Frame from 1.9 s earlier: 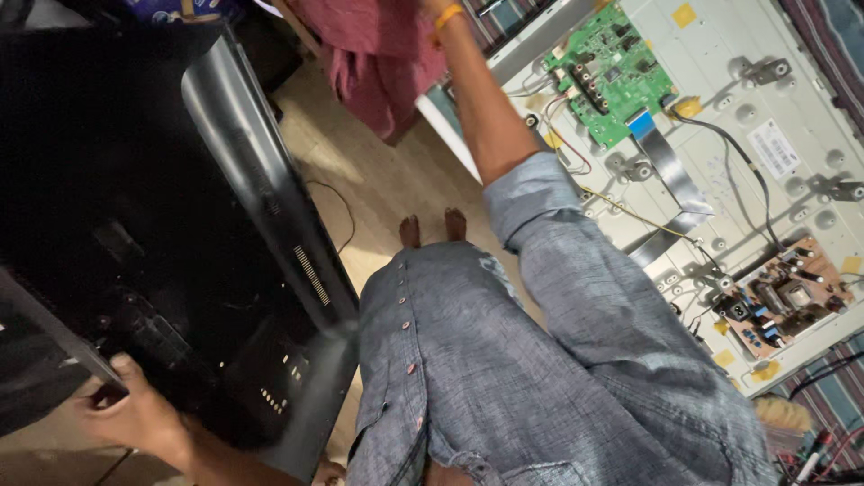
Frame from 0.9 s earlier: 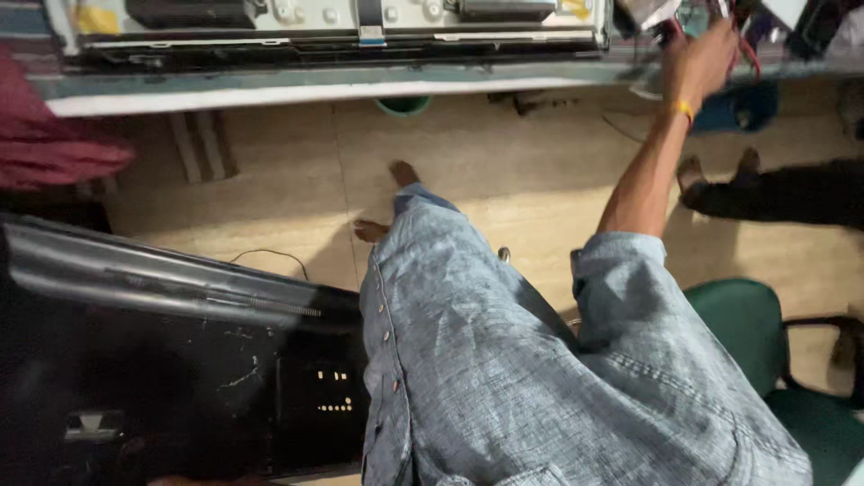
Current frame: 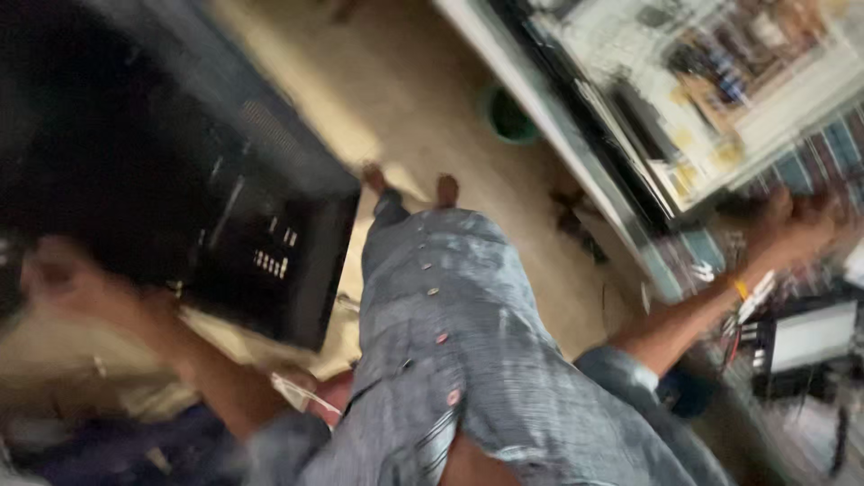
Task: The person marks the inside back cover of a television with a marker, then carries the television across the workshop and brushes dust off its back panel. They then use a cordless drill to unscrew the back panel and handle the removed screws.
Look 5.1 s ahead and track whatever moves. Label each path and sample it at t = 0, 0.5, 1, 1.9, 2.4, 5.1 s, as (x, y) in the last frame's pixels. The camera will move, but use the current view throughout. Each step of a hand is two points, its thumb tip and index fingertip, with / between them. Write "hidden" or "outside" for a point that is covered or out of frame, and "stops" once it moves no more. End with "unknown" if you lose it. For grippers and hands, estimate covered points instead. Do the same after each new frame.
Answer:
black television back cover: (162, 175) (210, 196) (69, 152) outside outside hidden
red-handled paintbrush: (803, 216) (439, 200) (113, 186) (57, 159) (115, 174) (198, 160)
left hand: (85, 267)/(48, 247) (37, 298)/(33, 287) (2, 322)/outside outside outside unknown
right hand: (798, 186)/outside outside (112, 273)/(77, 270) outside (55, 196)/outside (140, 207)/(103, 197)

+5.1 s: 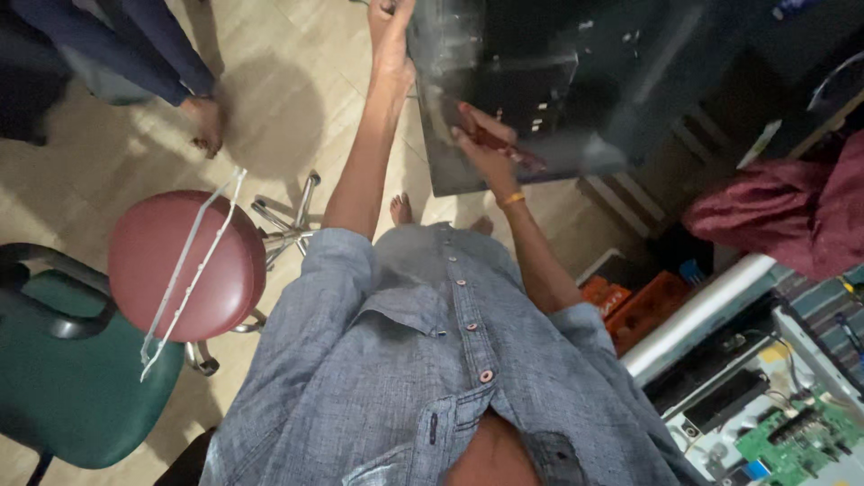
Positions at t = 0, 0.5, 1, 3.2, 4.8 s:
red-handled paintbrush: (479, 131) (519, 158) (598, 166) outside hidden
right hand: (445, 103)/(455, 71) (481, 154)/(489, 137) (581, 149)/(609, 132) outside unknown

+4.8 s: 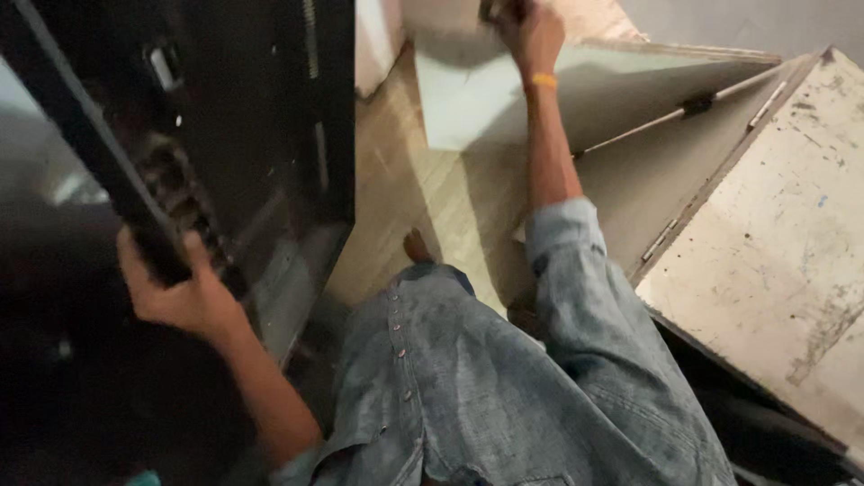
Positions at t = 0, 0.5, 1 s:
black television back cover: (216, 142) (266, 60) (467, 7)
red-handled paintbrush: hidden (534, 171) (617, 164)
hinged white wooden counter door: hidden (600, 163) (634, 162)
left hand: (193, 229)/(132, 223) (214, 156)/(163, 138) (394, 21)/outside

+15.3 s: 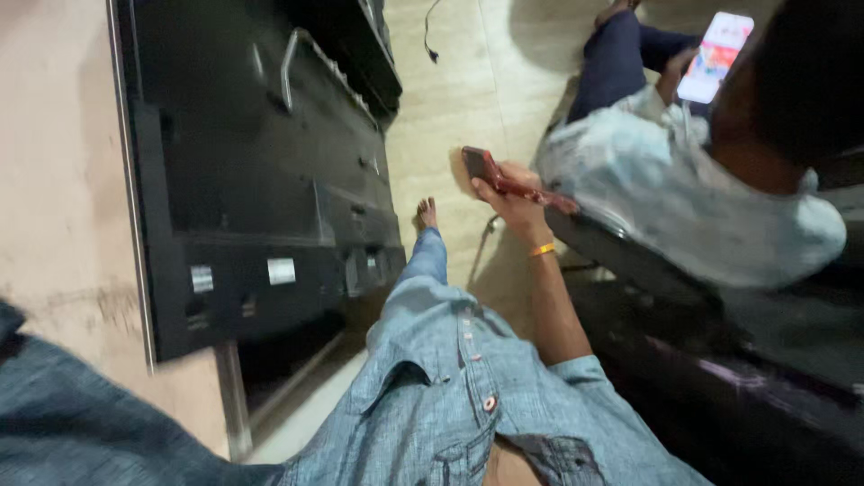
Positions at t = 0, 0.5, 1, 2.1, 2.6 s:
red-handled paintbrush: (502, 182) (525, 46) outside outside hidden
right hand: (472, 183)/(488, 180) (502, 47)/(516, 48) outside outside unknown

